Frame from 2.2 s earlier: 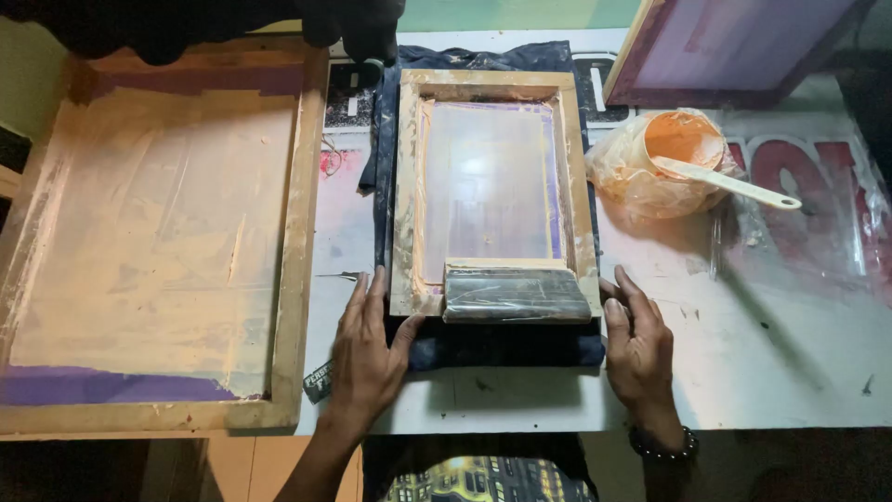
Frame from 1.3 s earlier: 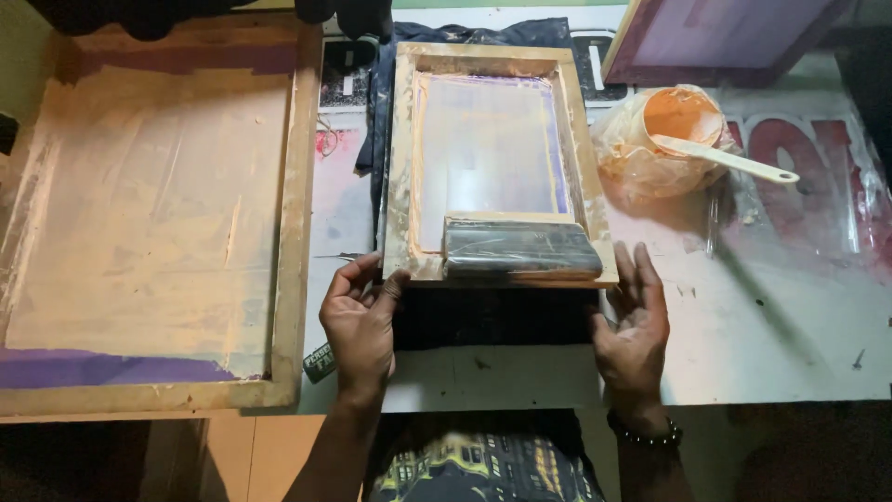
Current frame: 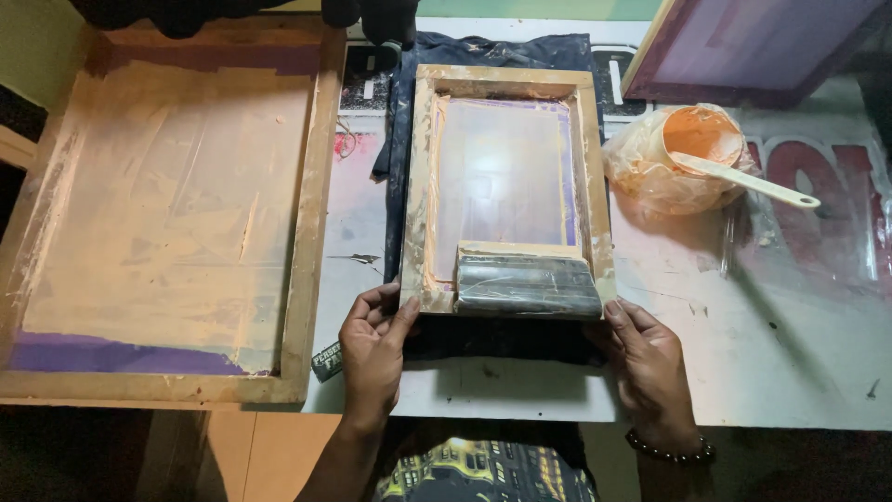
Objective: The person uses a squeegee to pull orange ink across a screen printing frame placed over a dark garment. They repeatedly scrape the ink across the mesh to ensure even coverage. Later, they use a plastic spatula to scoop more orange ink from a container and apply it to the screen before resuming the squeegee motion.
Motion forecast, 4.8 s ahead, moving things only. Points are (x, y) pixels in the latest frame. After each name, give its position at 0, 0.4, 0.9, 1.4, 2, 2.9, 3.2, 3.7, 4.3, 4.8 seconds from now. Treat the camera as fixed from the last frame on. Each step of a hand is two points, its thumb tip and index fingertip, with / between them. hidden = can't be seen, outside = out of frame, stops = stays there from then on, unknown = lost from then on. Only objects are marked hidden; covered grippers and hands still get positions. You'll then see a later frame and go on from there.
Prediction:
small wooden screen printing frame: (507, 184) (506, 204) (507, 180) (506, 176) (508, 157) stops
metal-handled squeegee: (525, 282) (528, 305) (526, 277) (525, 270) (528, 247) (541, 204) (541, 136) (519, 125) (521, 79) (529, 186)
left hand: (413, 301)/(398, 287) (408, 325)/(392, 310) (412, 297)/(396, 282) (416, 289)/(399, 276) (425, 270)/(404, 259) (506, 195)/(510, 198) (505, 148)/(510, 134) (488, 131)/(496, 129) (495, 82)/(508, 71) (501, 197)/(511, 176)
right hand: (610, 309)/(607, 298) (617, 335)/(608, 321) (610, 304)/(603, 289) (608, 298)/(607, 285) (607, 272)/(605, 266) (566, 236)/(554, 191) (567, 157)/(562, 137) (550, 126)/(540, 129) (520, 99)/(529, 77) (535, 207)/(550, 190)

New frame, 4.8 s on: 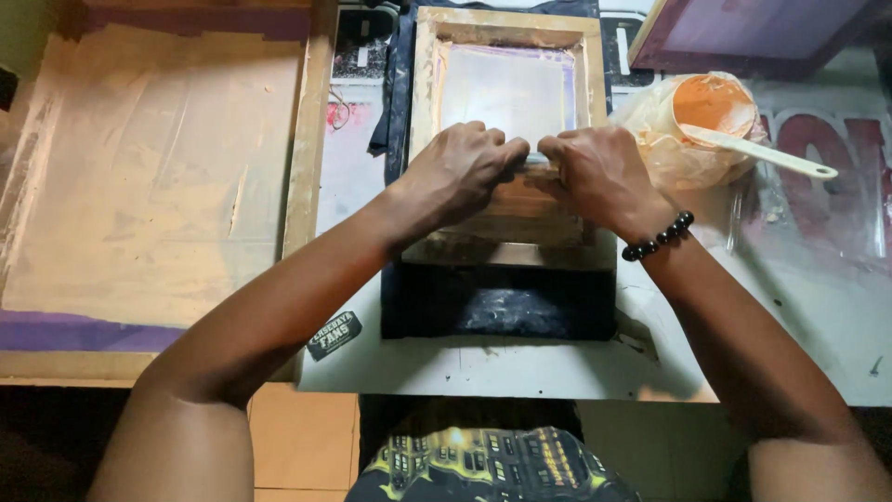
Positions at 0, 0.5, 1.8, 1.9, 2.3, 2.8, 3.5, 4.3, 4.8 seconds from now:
metal-handled squeegee: (534, 165) (533, 180) (523, 87) (528, 108) (532, 188) (501, 46) (518, 203) (536, 143) (522, 67)
left hand: (506, 175)/(516, 153) (514, 183)/(517, 169) (478, 86)/(507, 79) (477, 111)/(510, 99) (491, 190)/(507, 177) (453, 61)/(487, 38) (498, 207)/(499, 192) (503, 152)/(522, 136) (474, 63)/(507, 54)
right hand: (541, 186)/(556, 168) (544, 210)/(563, 188) (521, 110)/(545, 87) (522, 133)/(552, 111) (541, 216)/(565, 196) (494, 67)/(523, 55) (520, 206)/(543, 207) (573, 157)/(565, 151) (518, 97)/(530, 61)

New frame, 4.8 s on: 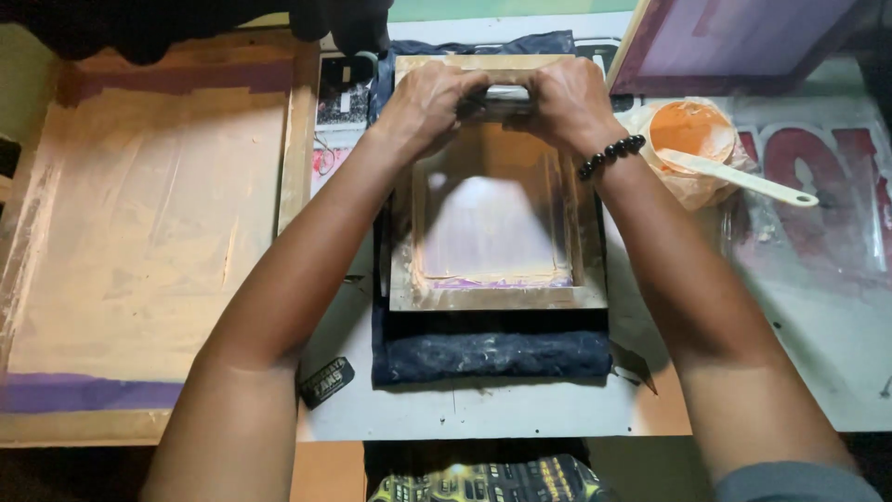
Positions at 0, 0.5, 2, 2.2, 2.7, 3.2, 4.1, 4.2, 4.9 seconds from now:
metal-handled squeegee: (505, 98) (515, 247) (513, 217) (512, 239) (480, 95) (475, 194) (506, 147) (506, 164) (505, 131)
left hand: (455, 99)/(487, 87) (485, 242)/(491, 228) (478, 226)/(482, 212) (469, 227)/(486, 220) (445, 103)/(458, 86) (441, 195)/(447, 182) (481, 162)/(477, 153) (482, 186)/(483, 172) (461, 125)/(481, 120)
right hand: (504, 125)/(513, 90) (542, 251)/(548, 238) (530, 235)/(537, 206) (538, 253)/(551, 224) (496, 120)/(508, 98) (501, 200)/(509, 183) (533, 162)/(533, 146) (540, 181)/(535, 164) (506, 146)/(529, 124)

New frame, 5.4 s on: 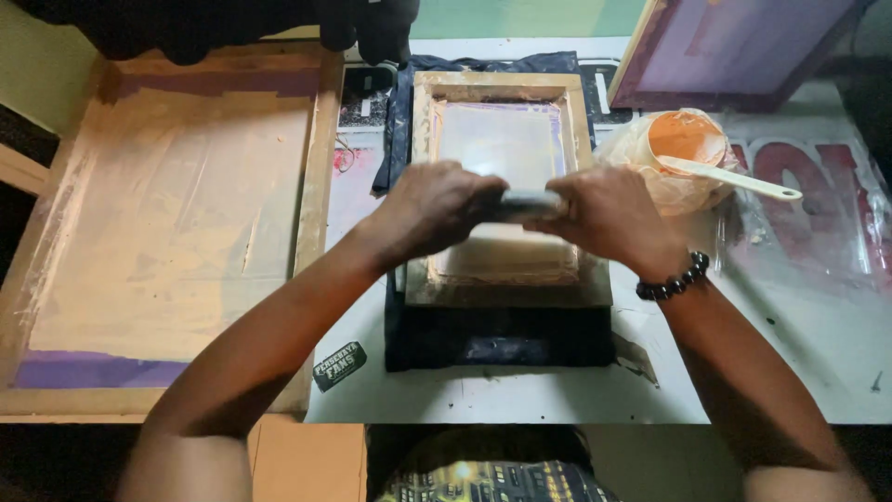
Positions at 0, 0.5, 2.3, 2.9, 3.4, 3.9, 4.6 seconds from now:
metal-handled squeegee: (524, 208) (527, 166) (528, 274) (519, 272) (531, 276) (531, 276) (541, 264)
left hand: (491, 207)/(493, 198) (494, 178)/(498, 165) (512, 307)/(514, 275) unknown
right hand: (542, 227)/(559, 213) (565, 183)/(563, 170) (533, 312)/(542, 264) (544, 315)/(531, 268) (647, 286)/(644, 255) (616, 322)/(632, 269) (623, 334)/(669, 275)

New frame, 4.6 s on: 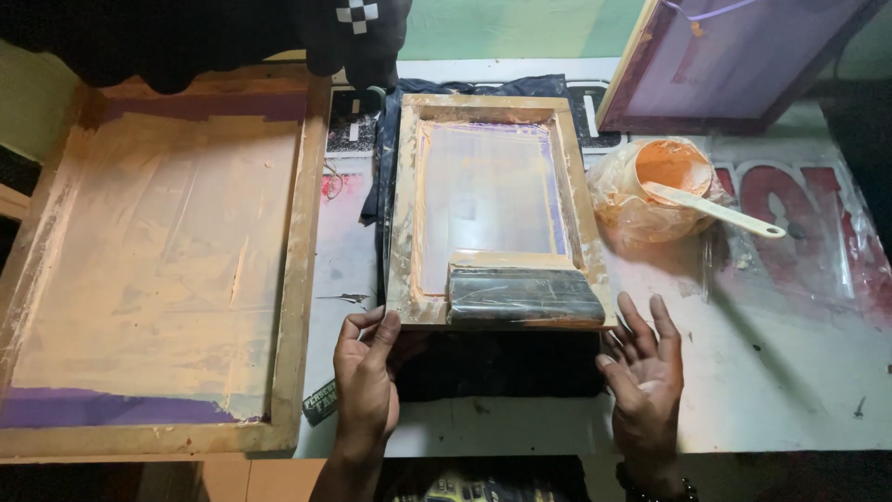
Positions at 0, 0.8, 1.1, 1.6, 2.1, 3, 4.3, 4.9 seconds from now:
metal-handled squeegee: (523, 293) (525, 294) (524, 309) (517, 287) (516, 287) (520, 277) (496, 110) (503, 212)
left hand: (391, 316)/(384, 313) (399, 315)/(388, 318) (401, 333)/(383, 338) (402, 308)/(386, 310) (410, 311)/(398, 314) (502, 277)/(494, 277) (475, 114)/(478, 112) (465, 210)/(479, 207)
right hand: (604, 360)/(649, 301) (612, 317)/(598, 310) (609, 335)/(601, 318) (599, 313)/(593, 296) (593, 312)/(586, 306) (550, 306)/(537, 275) (519, 131)/(515, 116) (509, 223)/(530, 217)

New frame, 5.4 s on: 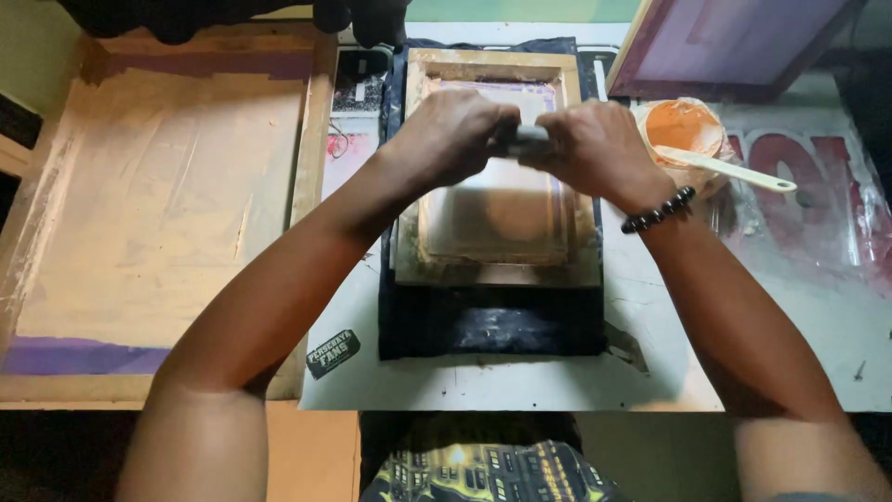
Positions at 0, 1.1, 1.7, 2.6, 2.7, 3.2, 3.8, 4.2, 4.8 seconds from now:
metal-handled squeegee: (527, 141) (510, 143) (512, 105) (513, 160) (515, 202) (501, 85) (480, 136) (496, 231) (509, 114)
left hand: (492, 151)/(497, 143) (468, 148)/(490, 130) (485, 128)/(489, 111) (464, 183)/(483, 161) (465, 217)/(482, 196) (460, 78)/(480, 76) (439, 142)/(457, 133) (455, 239)/(466, 220) (485, 123)/(489, 117)
right hand: (537, 168)/(548, 154) (517, 162)/(529, 146) (529, 132)/(531, 118) (521, 189)/(534, 167) (528, 221)/(538, 199) (499, 108)/(517, 86) (484, 157)/(507, 140) (515, 234)/(527, 233) (533, 125)/(534, 123)

